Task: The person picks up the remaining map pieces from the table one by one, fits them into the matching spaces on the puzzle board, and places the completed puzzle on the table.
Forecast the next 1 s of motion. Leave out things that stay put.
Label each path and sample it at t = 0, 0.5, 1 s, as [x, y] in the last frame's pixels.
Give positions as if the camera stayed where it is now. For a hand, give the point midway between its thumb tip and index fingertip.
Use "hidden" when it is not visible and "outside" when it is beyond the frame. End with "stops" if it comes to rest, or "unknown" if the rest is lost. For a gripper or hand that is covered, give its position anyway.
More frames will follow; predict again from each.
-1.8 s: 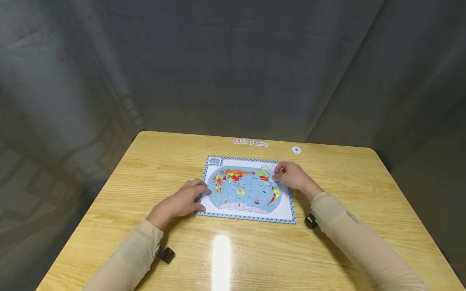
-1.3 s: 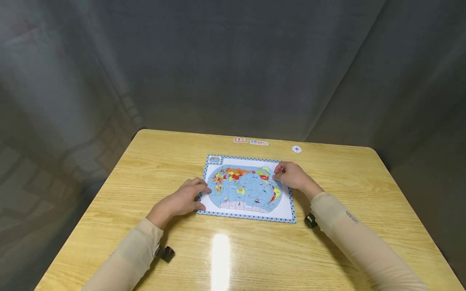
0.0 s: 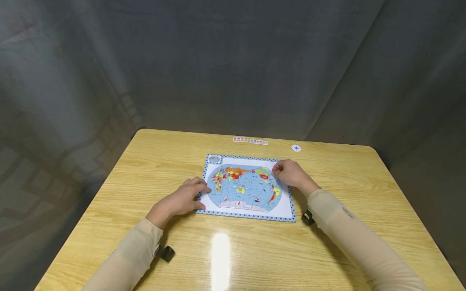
right hand: [277, 174] [285, 165] [295, 151]

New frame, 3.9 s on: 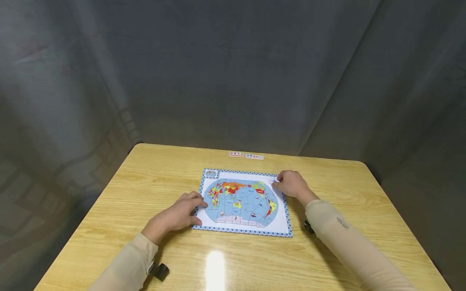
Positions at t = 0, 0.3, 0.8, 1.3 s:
right hand: [279, 184] [279, 184] [279, 183] [270, 172]

